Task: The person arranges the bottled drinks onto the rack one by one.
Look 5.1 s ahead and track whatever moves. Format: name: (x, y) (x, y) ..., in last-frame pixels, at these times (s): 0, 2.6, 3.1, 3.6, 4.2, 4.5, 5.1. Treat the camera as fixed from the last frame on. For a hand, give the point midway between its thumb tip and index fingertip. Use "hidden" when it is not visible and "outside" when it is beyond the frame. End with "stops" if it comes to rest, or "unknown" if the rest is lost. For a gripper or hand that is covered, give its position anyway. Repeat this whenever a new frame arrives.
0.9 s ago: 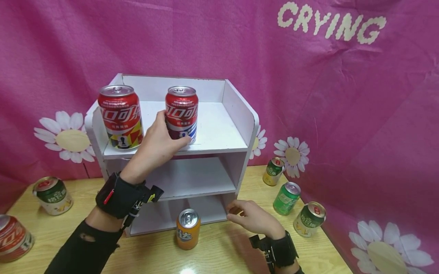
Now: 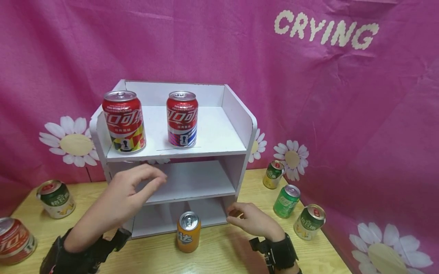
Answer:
orange Fanta can: hidden hidden hidden hidden (124, 228) (145, 216) (184, 185)

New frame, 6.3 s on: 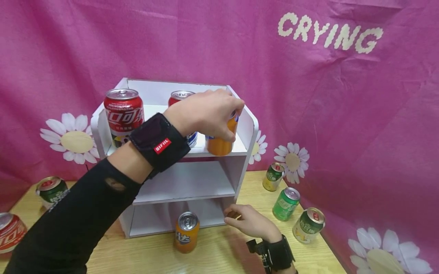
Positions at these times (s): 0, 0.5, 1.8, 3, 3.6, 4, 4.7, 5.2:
orange Fanta can: (222, 132) (226, 126) (227, 118) (228, 116) stops
left hand: (237, 130) (242, 119) (225, 117) (225, 120) stops

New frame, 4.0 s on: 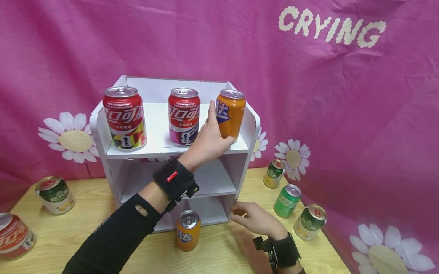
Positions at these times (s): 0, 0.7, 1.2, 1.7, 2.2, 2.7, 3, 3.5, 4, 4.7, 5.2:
left hand: (225, 119) (225, 119) (226, 120) (227, 120) (229, 120) (228, 121) (229, 121) (228, 121) (230, 121) (229, 121) (226, 134)

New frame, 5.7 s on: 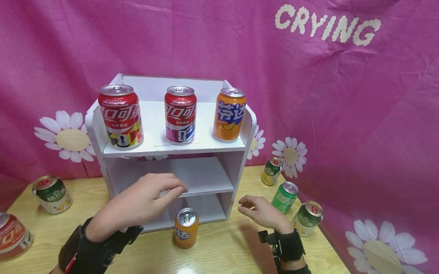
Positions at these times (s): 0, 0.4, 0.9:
left hand: (191, 190) (138, 208) (105, 206)
right hand: (239, 204) (237, 206) (208, 220)

